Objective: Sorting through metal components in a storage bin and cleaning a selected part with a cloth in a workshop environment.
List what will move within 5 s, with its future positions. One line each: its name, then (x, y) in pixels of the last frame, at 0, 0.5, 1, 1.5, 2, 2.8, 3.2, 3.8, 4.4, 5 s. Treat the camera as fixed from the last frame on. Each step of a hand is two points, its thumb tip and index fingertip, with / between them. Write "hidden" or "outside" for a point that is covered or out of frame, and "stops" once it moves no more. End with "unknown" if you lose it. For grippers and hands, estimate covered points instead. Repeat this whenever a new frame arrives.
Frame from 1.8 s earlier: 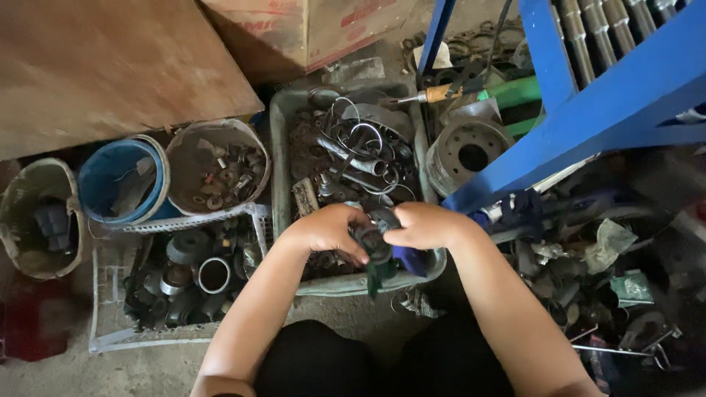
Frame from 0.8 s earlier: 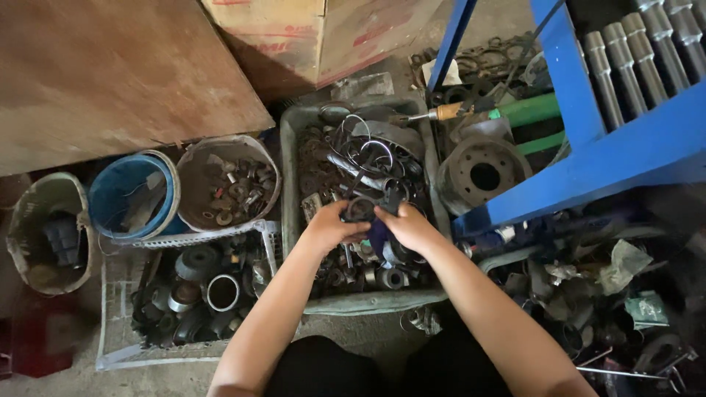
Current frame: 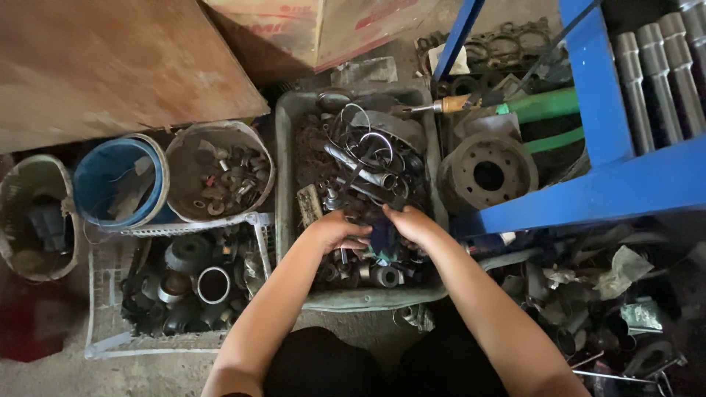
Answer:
green and purple cloth: (383, 234) (379, 235) (375, 228) (410, 208) (421, 195) (398, 184) (353, 216) (360, 203) (370, 196) (371, 210)
left hand: (368, 232)/(369, 218) (365, 232)/(365, 217) (344, 210)/(346, 204) (311, 215)/(306, 209) (334, 242)/(323, 185) (333, 253)/(334, 174) (341, 233)/(346, 167) (353, 223)/(328, 157) (354, 243)/(322, 155) (369, 239)/(320, 162)
right hand: (383, 206)/(392, 227) (379, 213)/(382, 223) (391, 209)/(410, 208) (418, 190)/(428, 194) (434, 181)/(431, 174) (406, 213)/(414, 184) (371, 246)/(361, 227) (377, 227)/(374, 208) (386, 221)/(385, 198) (381, 232)/(368, 209)

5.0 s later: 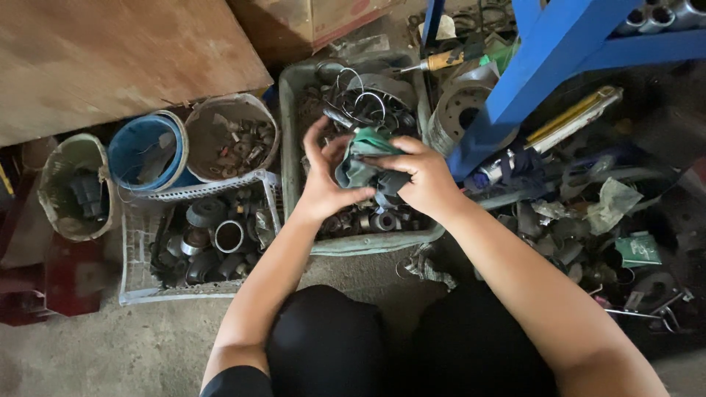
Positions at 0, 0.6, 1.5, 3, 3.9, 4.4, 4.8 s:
green and purple cloth: (373, 162) (382, 153) (380, 149) (378, 161) (390, 162) (386, 162) (395, 165)
small dark metal sleeve: hidden (348, 178) (354, 169) hidden (360, 166) (362, 171) (357, 173)
left hand: (372, 190)/(324, 121) (337, 192)/(346, 127) (340, 180)/(352, 130) (364, 171)/(351, 132) (344, 171)/(358, 136) (358, 175)/(356, 139) (339, 179)/(358, 140)
right hand: (384, 184)/(370, 160) (404, 169)/(392, 148) (411, 167)/(393, 141) (408, 176)/(375, 152) (414, 172)/(397, 148) (409, 180)/(382, 157) (420, 173)/(402, 151)

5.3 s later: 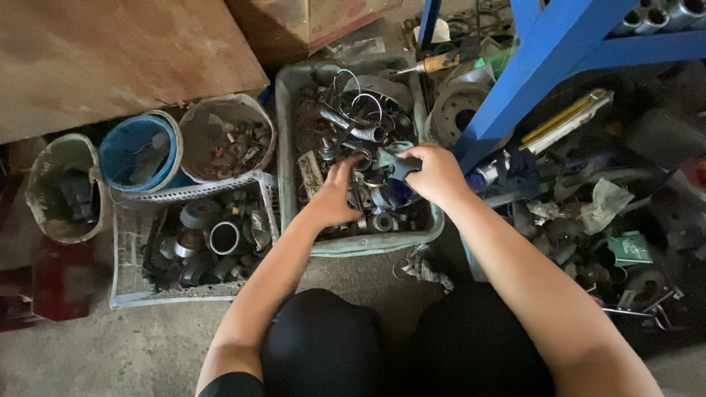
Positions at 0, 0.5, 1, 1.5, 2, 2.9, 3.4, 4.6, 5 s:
green and purple cloth: (395, 171) (391, 186) (387, 181) (373, 158) (418, 130) (527, 67) (544, 149) hidden hidden
left hand: (362, 220)/(351, 156) (353, 221)/(368, 172) (359, 224)/(363, 173) (368, 194)/(350, 153) (355, 135)/(384, 96) (503, 76)/(528, 44) (514, 139)/(505, 124) unknown
right hand: (412, 176)/(401, 157) (408, 188)/(397, 171) (402, 188)/(388, 172) (383, 171)/(375, 149) (425, 166)/(457, 127) (559, 126)/(582, 118) (587, 154)/(603, 123) unknown

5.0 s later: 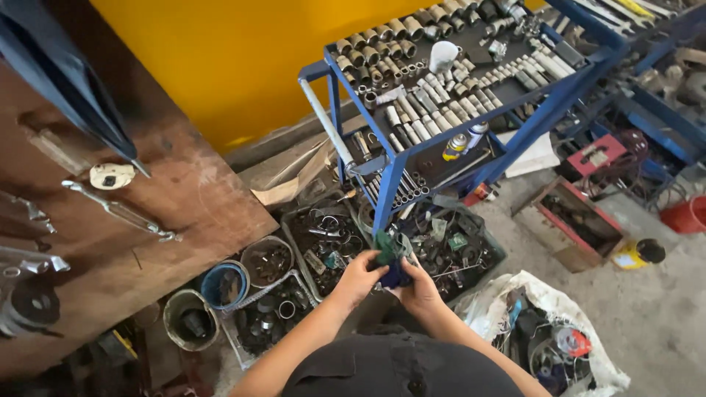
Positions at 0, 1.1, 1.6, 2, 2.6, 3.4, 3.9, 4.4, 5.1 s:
green and purple cloth: (392, 261) (446, 175) (447, 161) (446, 147) (436, 157) (427, 164) stops
wide chrome socket: (393, 115) (393, 115) (393, 115) (372, 120) (424, 130) (420, 154) (417, 154) (416, 151) (414, 160)
left hand: (388, 269)/(385, 255) (371, 128)/(366, 115) (373, 134)/(369, 103) (373, 135)/(367, 94) (424, 143)/(394, 113) (423, 156)/(411, 113) (418, 159)/(413, 118) (420, 165)/(399, 125) (417, 172)/(404, 120)
right hand: (406, 260)/(401, 248) (466, 172)/(457, 170) (465, 155)/(450, 153) (461, 141)/(449, 134) (434, 140)/(423, 140) (427, 154)/(416, 155) (428, 152)/(418, 153) (432, 148)/(416, 152) (424, 158)/(417, 160)

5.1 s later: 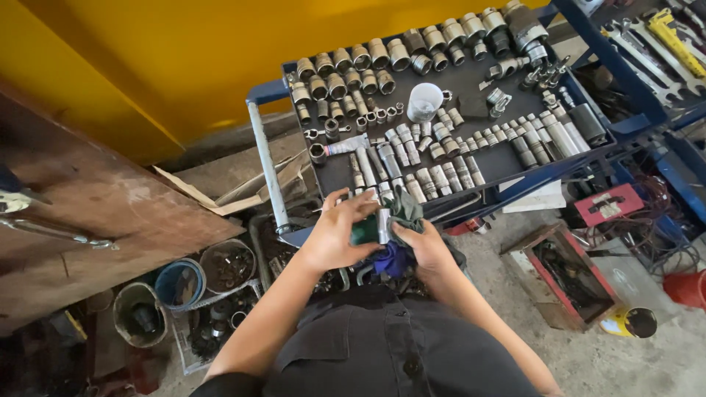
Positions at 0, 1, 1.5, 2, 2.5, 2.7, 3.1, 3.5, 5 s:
green and purple cloth: (390, 237) (386, 243) (386, 250) (396, 248) (393, 243) (386, 251) (394, 240) (388, 245) (401, 245)
left hand: (377, 249)/(370, 195) (382, 243)/(377, 198) (380, 249)/(384, 205) (384, 246)/(378, 187) (374, 246)/(379, 196) (380, 245)/(375, 191) (375, 243)/(378, 192) (380, 241)/(372, 190) (382, 250)/(386, 190)

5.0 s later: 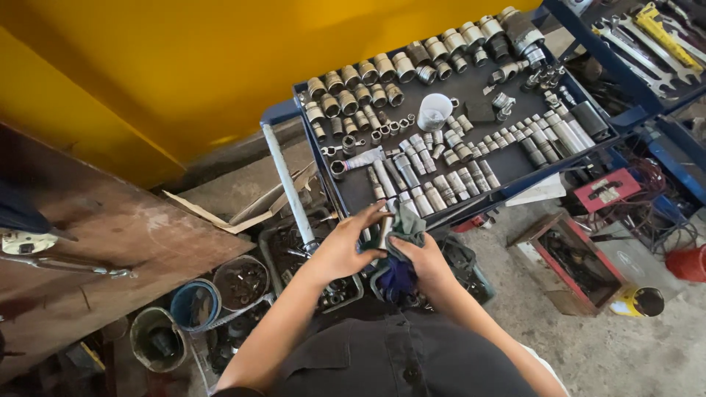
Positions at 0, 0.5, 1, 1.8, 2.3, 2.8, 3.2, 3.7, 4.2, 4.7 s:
green and purple cloth: (403, 253) (396, 257) (407, 252) (419, 246) (420, 253) (420, 251) (419, 246) (407, 274) (386, 262) (370, 243)
wide chrome socket: (385, 233) (386, 226) (366, 196) (366, 184) (362, 188) stops
slim chrome socket: hidden hidden (363, 235) (363, 235) (363, 235) (359, 226) (380, 222) (399, 237) (372, 234) (336, 241)
left hand: (385, 259)/(384, 200) (391, 251)/(378, 201) (372, 219)/(359, 172) (366, 205)/(358, 172) (357, 242)/(351, 227) (364, 238)/(355, 229) (370, 222)/(363, 202) (393, 244)/(398, 222) (369, 241)/(365, 222) (336, 248)/(329, 231)
right hand: (396, 238)/(396, 230) (403, 235)/(391, 226) (412, 238)/(404, 236) (428, 230)/(421, 228) (427, 232)/(420, 234) (427, 228)/(421, 229) (432, 223)/(417, 228) (416, 229)/(406, 232) (392, 223)/(386, 229) (357, 242)/(359, 233)

